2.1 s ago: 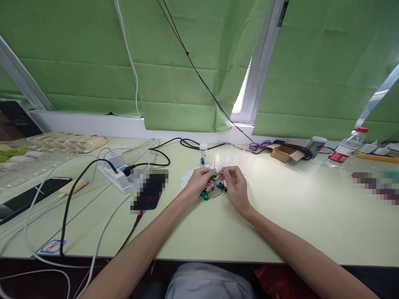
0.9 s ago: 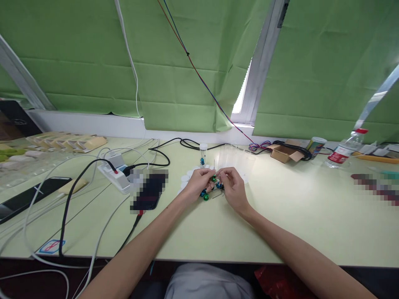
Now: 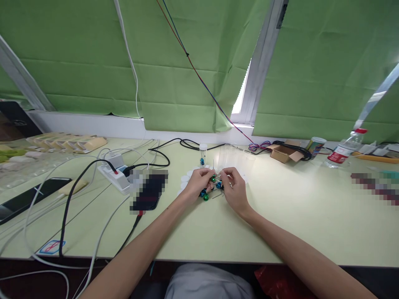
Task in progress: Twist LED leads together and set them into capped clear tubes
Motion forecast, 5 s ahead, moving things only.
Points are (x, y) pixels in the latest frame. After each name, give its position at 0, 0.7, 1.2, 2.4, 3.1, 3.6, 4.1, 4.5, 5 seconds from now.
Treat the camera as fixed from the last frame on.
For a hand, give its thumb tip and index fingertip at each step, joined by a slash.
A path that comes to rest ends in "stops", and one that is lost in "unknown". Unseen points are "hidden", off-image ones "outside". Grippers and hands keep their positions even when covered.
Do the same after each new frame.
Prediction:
green bead-like LED with wire leads: (213, 179) (213, 178) (215, 175) (216, 171) (216, 172) (216, 172) (214, 170) stops

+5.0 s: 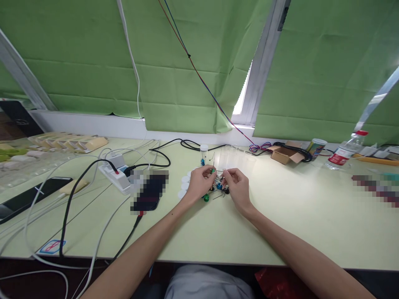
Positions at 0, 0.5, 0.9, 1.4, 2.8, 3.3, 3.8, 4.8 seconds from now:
green bead-like LED with wire leads: (213, 170) (213, 170) (213, 170) (212, 171) (211, 175) (211, 176) stops

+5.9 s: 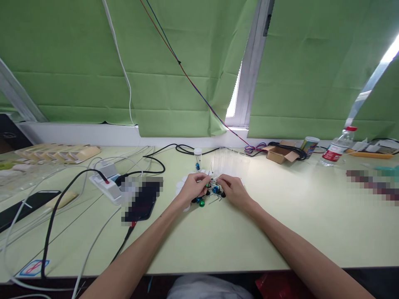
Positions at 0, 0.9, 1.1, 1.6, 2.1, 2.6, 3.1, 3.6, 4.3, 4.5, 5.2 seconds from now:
right hand: (220, 179)/(221, 188) (218, 178)/(219, 183) (217, 177)/(220, 183) (217, 177)/(216, 181) (215, 180)/(213, 179) (217, 177)/(218, 185) (218, 176)/(219, 178) (218, 177)/(217, 175) (219, 177)/(217, 176) (219, 176)/(218, 177) (217, 177)/(219, 186)

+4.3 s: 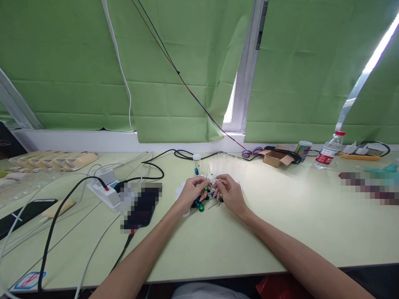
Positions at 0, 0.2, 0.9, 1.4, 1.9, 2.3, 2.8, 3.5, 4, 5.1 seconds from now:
right hand: (218, 181)/(217, 181) (218, 181)/(217, 182) (217, 182)/(219, 190) (216, 182)/(217, 185) (217, 181)/(216, 183) (218, 182)/(214, 182) (218, 181)/(217, 187) (218, 181)/(217, 182) (218, 181)/(216, 180) (218, 182)/(214, 180)

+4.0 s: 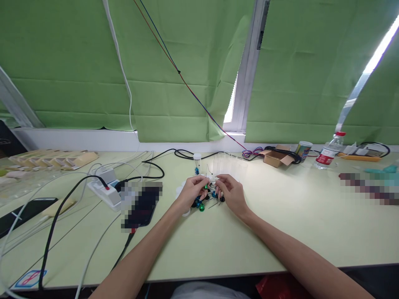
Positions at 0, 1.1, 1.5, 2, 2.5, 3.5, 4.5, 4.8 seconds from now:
right hand: (218, 181)/(216, 180) (218, 182)/(215, 179) (217, 182)/(213, 181) (217, 182)/(214, 184) (217, 181)/(216, 188) (217, 183)/(213, 180) (217, 181)/(214, 183) (218, 181)/(215, 187)

